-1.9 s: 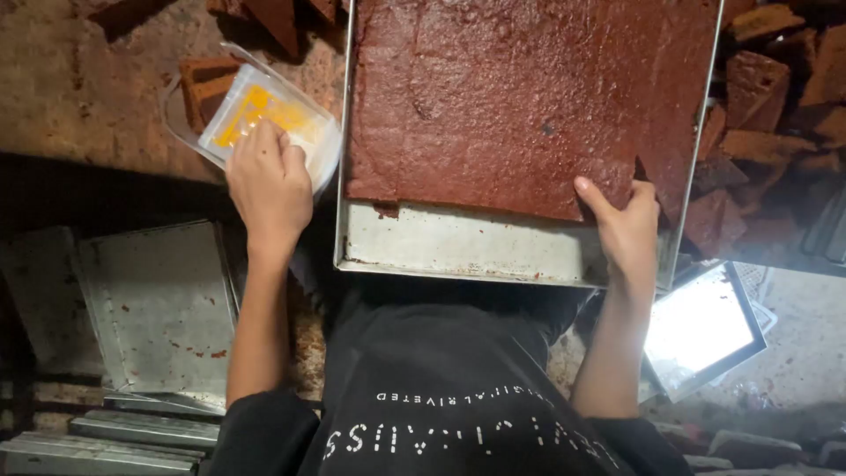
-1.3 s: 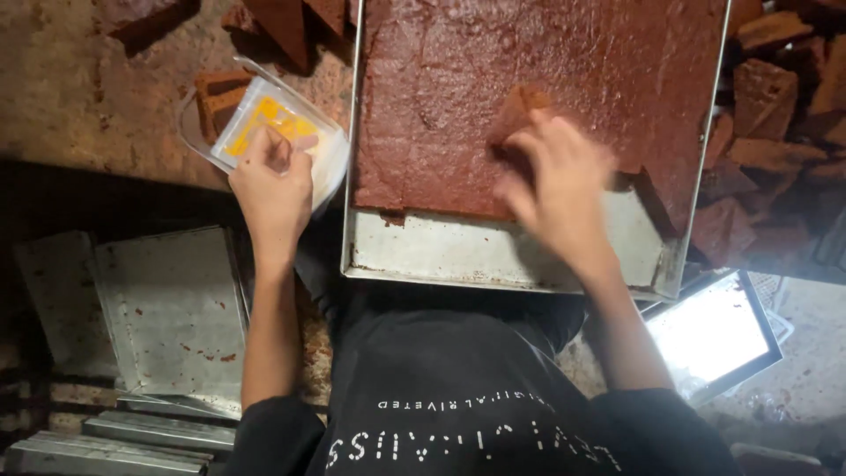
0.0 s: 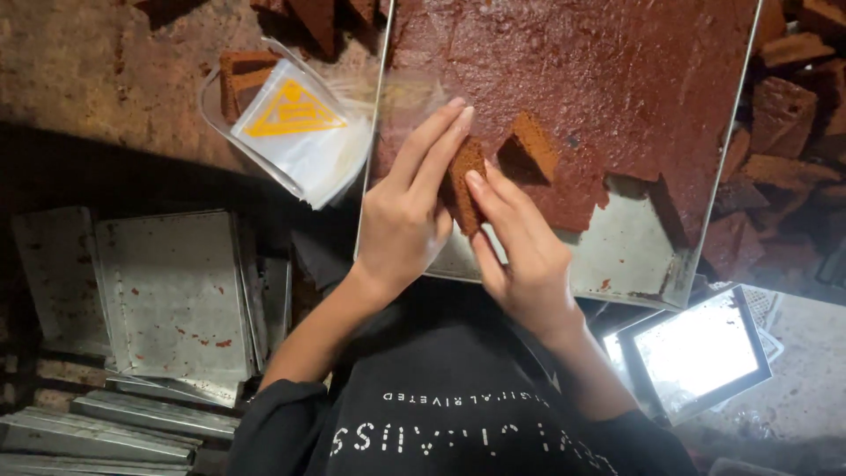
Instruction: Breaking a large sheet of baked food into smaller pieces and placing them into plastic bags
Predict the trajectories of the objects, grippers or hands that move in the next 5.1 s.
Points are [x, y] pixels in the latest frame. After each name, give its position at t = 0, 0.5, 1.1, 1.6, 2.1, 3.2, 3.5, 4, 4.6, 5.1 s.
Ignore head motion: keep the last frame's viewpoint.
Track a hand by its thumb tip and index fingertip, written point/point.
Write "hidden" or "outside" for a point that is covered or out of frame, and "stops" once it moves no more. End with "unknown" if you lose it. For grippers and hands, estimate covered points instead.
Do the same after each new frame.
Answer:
triangular brown cake piece: [531, 145] [531, 145] [544, 141] [459, 181] [434, 181] hidden hidden hidden hidden hidden
triangular brown cake piece: [464, 182] [513, 182] hidden hidden hidden hidden hidden hidden hidden hidden
triangular brown cake piece: hidden hidden hidden hidden hidden hidden [575, 197] [579, 189] [548, 108] [548, 108]
triangular brown cake piece: hidden hidden hidden hidden hidden hidden hidden [599, 183] [595, 83] [592, 121]
clear plastic bag with yellow label: [397, 108] [527, 218] hidden hidden hidden hidden hidden hidden hidden hidden
clear plastic bag with yellow label: hidden hidden [296, 116] [301, 122] [411, 106] hidden hidden hidden hidden hidden
left hand: [435, 193]/[468, 118] [493, 290]/[527, 258] [322, 117]/[310, 152] [318, 153]/[336, 124] [402, 160]/[428, 110] [323, 122]/[307, 160] [348, 137]/[336, 137] [357, 134]/[318, 152] [329, 146]/[327, 134] [309, 139]/[306, 140]
right hand: [483, 222]/[474, 183] [521, 194]/[497, 175] [519, 152]/[580, 94] [475, 193]/[501, 147] [444, 208]/[438, 180] [559, 187]/[607, 183] [542, 186]/[596, 176] [533, 211]/[581, 169] [601, 83]/[622, 82] [622, 133]/[615, 118]

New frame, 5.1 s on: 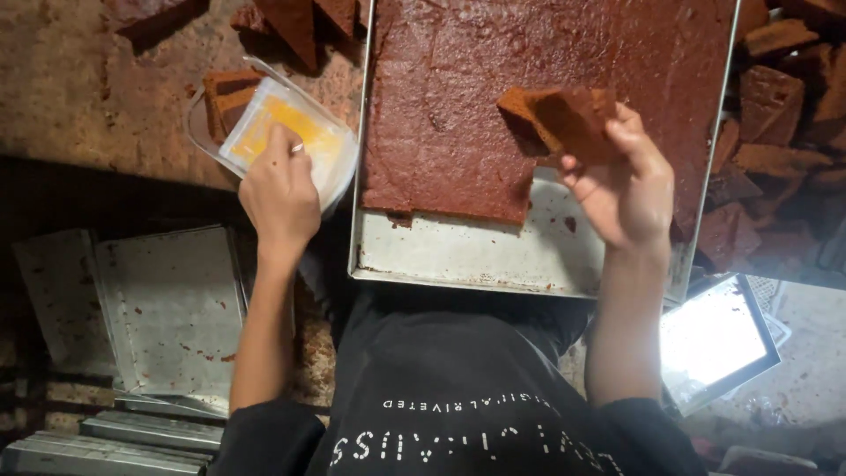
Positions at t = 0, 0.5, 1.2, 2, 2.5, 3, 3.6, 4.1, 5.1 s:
triangular brown cake piece: [521, 107] [521, 107] [521, 107] [516, 144] [488, 158] [468, 153] [420, 197] hidden hidden
triangular brown cake piece: [578, 123] [408, 165] [433, 197] hidden hidden hidden hidden hidden hidden
clear plastic bag with yellow label: [284, 135] [276, 137] [453, 219] hidden hidden hidden hidden hidden hidden
clear plastic bag with yellow label: hidden hidden [278, 143] [282, 132] [283, 135] [285, 144] [372, 122] hidden hidden
left hand: [298, 156]/[296, 157] [314, 175]/[329, 132] [481, 295]/[506, 266] [308, 165]/[302, 162] [329, 127]/[305, 168] [308, 170]/[310, 161] [404, 180]/[424, 132] [408, 217]/[428, 196] [306, 164]/[303, 157]
right hand: [608, 133]/[600, 119] [430, 201]/[460, 146] [463, 220]/[440, 179] [507, 163]/[535, 125] [493, 158]/[509, 128] [490, 159]/[502, 127] [435, 210]/[421, 177] [610, 141]/[682, 100] [629, 227]/[674, 207]

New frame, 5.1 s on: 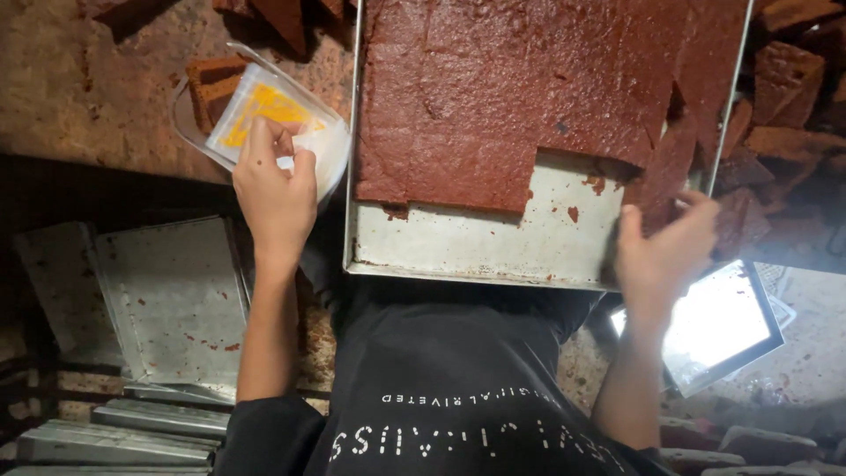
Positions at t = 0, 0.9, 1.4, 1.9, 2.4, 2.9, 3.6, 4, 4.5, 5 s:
long brown cake wedge: [665, 172] [631, 210] [677, 227] [508, 250] [607, 181] [655, 117] [609, 167] [583, 168] [553, 200] [541, 180]
clear plastic bag with yellow label: [271, 122] [270, 124] [268, 126] [272, 125] [270, 124] [268, 125] [314, 116] [402, 130] [465, 142] [549, 201]
left hand: [294, 157]/[291, 149] [307, 146]/[312, 134] [307, 149]/[311, 143] [307, 147]/[311, 141] [306, 148]/[311, 143] [306, 151]/[311, 143] [330, 169]/[354, 118] [408, 189]/[440, 145] [480, 233]/[522, 164] [548, 283]/[593, 266]
right hand: [631, 215]/[678, 194] [649, 225]/[667, 212] [729, 216]/[701, 176] [504, 258]/[525, 212] [588, 213]/[599, 166] [623, 109]/[669, 78] [634, 187]/[640, 150] [592, 176]/[611, 166] [548, 227]/[586, 219] [576, 204]/[612, 167]

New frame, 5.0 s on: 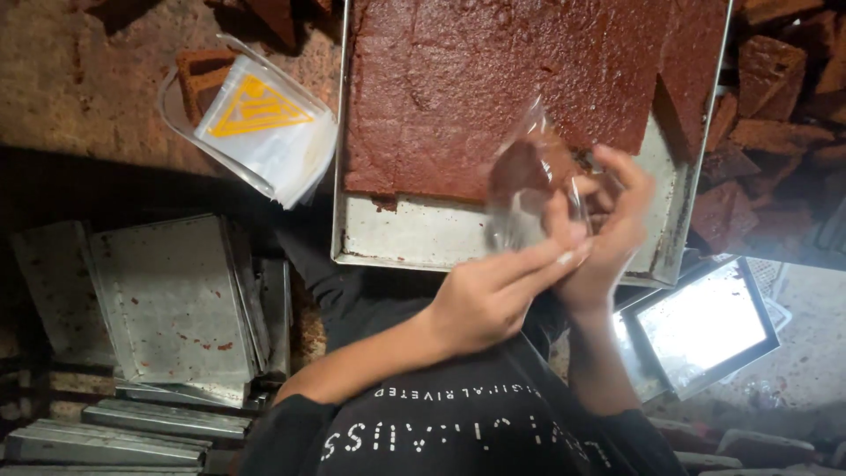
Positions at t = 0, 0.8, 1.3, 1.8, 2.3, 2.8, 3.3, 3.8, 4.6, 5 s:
triangular brown cake piece: hidden [510, 150] [501, 150] [509, 139] [503, 144] [459, 186] [466, 180] hidden hidden hidden
triangular brown cake piece: hidden hidden hidden hidden [474, 167] [474, 167] [471, 172] [469, 175] [498, 172] [476, 159]
clear plastic bag with yellow label: [262, 122] [262, 116] [262, 111] [267, 114] [321, 110] [400, 107] [479, 219] hidden hidden hidden
left hand: [534, 271]/[578, 252] [295, 117]/[293, 151] [329, 121]/[283, 156] [304, 147]/[301, 141] [341, 162]/[355, 113] [440, 187]/[467, 122] [502, 301]/[536, 276] [326, 136]/[306, 127] [332, 139]/[304, 120] [293, 140]/[274, 132]
right hand: [562, 193]/[597, 155] [473, 157]/[540, 122] [465, 164]/[526, 134] [484, 178]/[491, 149] [509, 161]/[539, 140] [474, 228]/[470, 186] [505, 221]/[490, 186] [482, 200]/[494, 135] [487, 177]/[523, 146] [500, 168]/[519, 139]

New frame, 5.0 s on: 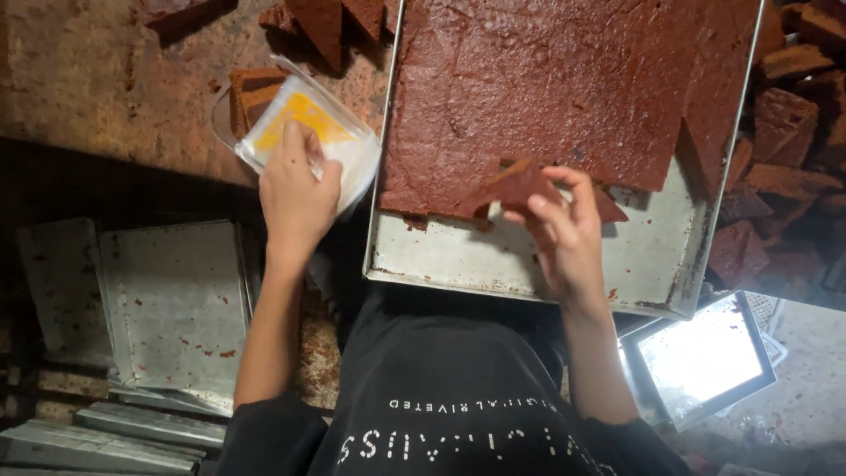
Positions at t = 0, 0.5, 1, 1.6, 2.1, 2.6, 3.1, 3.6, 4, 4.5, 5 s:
triangular brown cake piece: [513, 189] [398, 178] [472, 190] hidden hidden hidden hidden hidden hidden hidden hidden
triangular brown cake piece: hidden hidden hidden [477, 176] [491, 182] [499, 187] [449, 156] [467, 190] [509, 161] hidden hidden
triangular brown cake piece: hidden hidden hidden hidden [485, 204] [454, 250] [454, 250] [454, 250] [454, 250] [441, 234] [458, 176]
clear plastic bag with yellow label: [304, 130] [347, 129] [483, 197] hidden hidden hidden hidden hidden hidden hidden hidden
clear plastic bag with yellow label: hidden hidden [308, 139] [311, 131] [303, 129] [307, 129] [379, 127] [425, 123] [517, 192] hidden hidden
left hand: [330, 159]/[313, 150] [362, 191]/[371, 126] [502, 275]/[535, 260] [377, 151]/[327, 183] [323, 156]/[325, 145] [335, 175]/[355, 130] [404, 182]/[418, 143] [426, 211]/[456, 134] [523, 287]/[563, 265] [368, 163]/[344, 174] [330, 163]/[330, 159]
right hand: [532, 198]/[549, 171] [389, 207]/[406, 171] [494, 189]/[491, 157] [438, 204]/[513, 155] [489, 217]/[497, 150] [492, 211]/[527, 184] [445, 183]/[468, 132] [468, 217]/[491, 204] [525, 199]/[547, 159] [442, 234]/[471, 186] [472, 183]/[489, 158]

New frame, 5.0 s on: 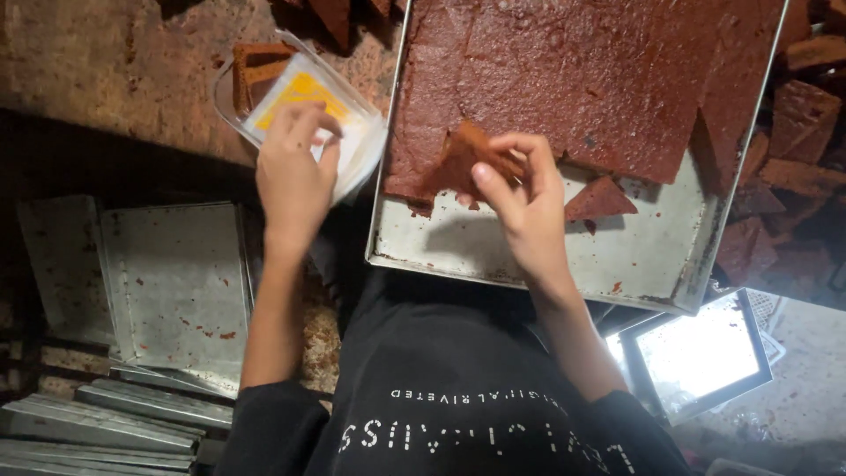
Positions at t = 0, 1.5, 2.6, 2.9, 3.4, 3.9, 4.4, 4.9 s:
triangular brown cake piece: [407, 178] hidden [536, 183] [524, 181] [475, 215] [487, 197] [503, 174] hidden
clear plastic bag with yellow label: hidden [303, 113] [304, 113] [306, 112] [309, 112] [302, 113] [364, 112] [373, 119]
left hand: [332, 146]/[332, 141] [345, 119]/[329, 136] [313, 163]/[304, 145] [316, 156]/[346, 137] [322, 145]/[337, 115] [328, 152]/[348, 122] [378, 167]/[404, 134] [370, 183]/[397, 143]
right hand: [478, 169]/[496, 143] [391, 204]/[399, 135] [563, 198]/[574, 173] [553, 203]/[550, 171] [496, 215]/[497, 193] [493, 196]/[499, 159] [546, 187]/[556, 167] [562, 139]/[564, 124]

